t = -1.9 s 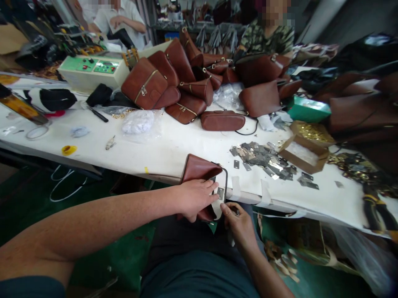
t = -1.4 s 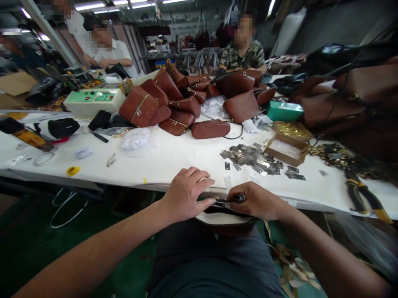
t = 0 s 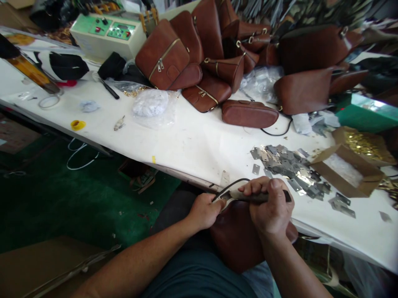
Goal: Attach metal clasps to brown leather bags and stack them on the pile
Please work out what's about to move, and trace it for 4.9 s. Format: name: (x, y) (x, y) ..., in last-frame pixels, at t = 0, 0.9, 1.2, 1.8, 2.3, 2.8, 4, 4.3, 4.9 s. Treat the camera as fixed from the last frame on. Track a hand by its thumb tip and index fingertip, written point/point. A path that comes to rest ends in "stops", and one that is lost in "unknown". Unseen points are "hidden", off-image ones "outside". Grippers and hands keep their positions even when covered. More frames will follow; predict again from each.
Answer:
brown leather bag: (239, 234) (242, 238) (241, 238) (245, 238) (251, 239) (252, 239) (253, 245) (255, 245) (254, 249)
gray wrapped hand tool: (260, 197) (245, 198) (252, 196) (255, 186) (272, 205) (279, 209) (290, 220) (267, 210) (261, 167)
left hand: (225, 200)/(218, 210) (223, 200)/(220, 212) (223, 201)/(220, 212) (238, 207)/(225, 211) (245, 214)/(227, 211) (244, 209)/(229, 209) (254, 222)/(241, 195) (250, 217)/(242, 198) (249, 222)/(245, 200)
right hand: (272, 180)/(265, 192) (254, 196)/(246, 206) (261, 185)/(253, 197) (266, 169)/(259, 183) (297, 197)/(283, 206) (303, 201)/(291, 211) (327, 226)/(306, 231) (280, 208)/(271, 216) (261, 167)/(266, 174)

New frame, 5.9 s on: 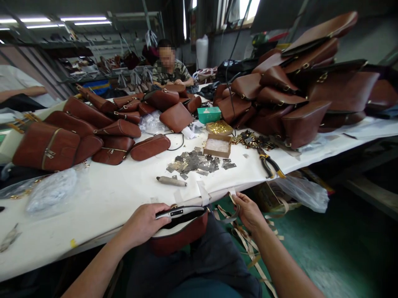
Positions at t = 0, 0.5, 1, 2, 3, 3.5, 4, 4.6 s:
brown leather bag: (179, 229) (178, 228) (170, 235) (169, 239) (170, 237) (169, 238) (169, 239) (173, 241)
piece of white tape: (233, 195) (230, 193) (167, 213) (172, 215) (172, 215) (172, 213) (173, 211) hidden
left hand: (170, 217)/(174, 216) (166, 216)/(168, 197) (161, 218)/(172, 205) (168, 225)/(171, 207) (174, 220)/(171, 206) (175, 216)/(171, 207) (176, 214)/(173, 208) (178, 212)/(180, 213)
right hand: (232, 195)/(234, 195) (231, 195)/(235, 197) (172, 209)/(176, 212) (174, 210)/(179, 212) (173, 212)/(178, 217) (174, 209)/(178, 213) (178, 210)/(185, 215) (182, 213)/(185, 216)

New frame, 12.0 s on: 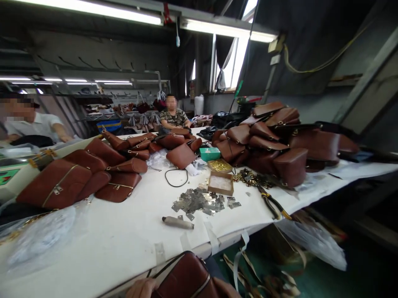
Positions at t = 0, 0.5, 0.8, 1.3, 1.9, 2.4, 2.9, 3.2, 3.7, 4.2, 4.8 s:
gold metal clasp: hidden hidden (253, 180) (191, 233) (160, 265) (163, 264) (164, 267) (168, 274) (177, 288) (174, 287) (172, 293)

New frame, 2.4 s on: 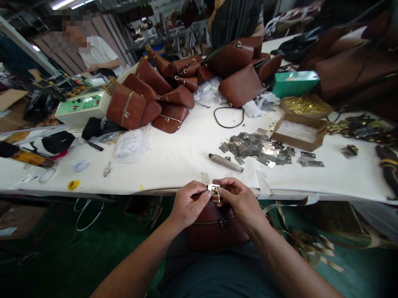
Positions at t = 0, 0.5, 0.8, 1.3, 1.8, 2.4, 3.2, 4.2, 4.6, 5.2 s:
brown leather bag: (216, 226) (216, 226) (216, 226) (212, 221) (212, 224) (210, 224) (212, 227) (208, 231) stops
gold metal clasp: (214, 192) (216, 195) (219, 202) (226, 214) (223, 211) (220, 214) (215, 216) (209, 203) (210, 203) (206, 206)
left hand: (211, 193)/(211, 195) (211, 199)/(213, 199) (212, 209)/(217, 204) (206, 207)/(214, 195) (212, 213)/(219, 204) (210, 217)/(215, 212) (207, 220)/(212, 212) (206, 211)/(212, 203) (208, 213)/(214, 204) (203, 212)/(211, 203)
right hand: (217, 187)/(219, 183) (217, 198)/(219, 200) (221, 205)/(220, 207) (229, 219)/(229, 220) (224, 215)/(225, 218) (221, 218)/(223, 219) (222, 214)/(217, 201) (211, 206)/(211, 207) (212, 207)/(215, 214) (208, 206)/(208, 215)

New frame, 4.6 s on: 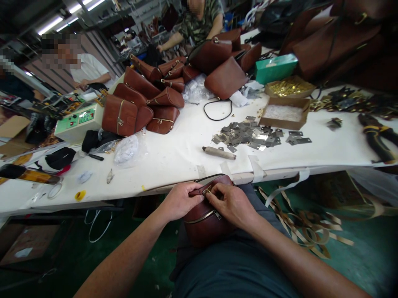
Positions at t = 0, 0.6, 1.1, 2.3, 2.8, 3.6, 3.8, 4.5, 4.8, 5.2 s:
brown leather bag: (208, 215) (207, 217) (207, 216) (201, 218) (201, 221) (196, 218) (188, 216) (196, 215) (194, 204) (193, 198)
gold metal clasp: (207, 190) (203, 194) (203, 190) (198, 197) (197, 199) (192, 198) (187, 201) hidden hidden hidden
left hand: (205, 198)/(211, 191) (201, 199)/(207, 190) (202, 198)/(206, 189) (197, 207)/(203, 193) (194, 207)/(200, 193) (191, 208)/(195, 195) (180, 217)/(186, 208) (202, 215)/(220, 202) (207, 202)/(208, 201) (208, 200)/(207, 193)
right hand: (208, 193)/(213, 199) (205, 193)/(207, 202) (204, 191)/(207, 201) (202, 200)/(205, 205) (199, 199)/(203, 210) (195, 200)/(200, 205) (185, 207)/(193, 210) (211, 199)/(210, 201) (215, 187)/(214, 191) (216, 184)/(218, 183)

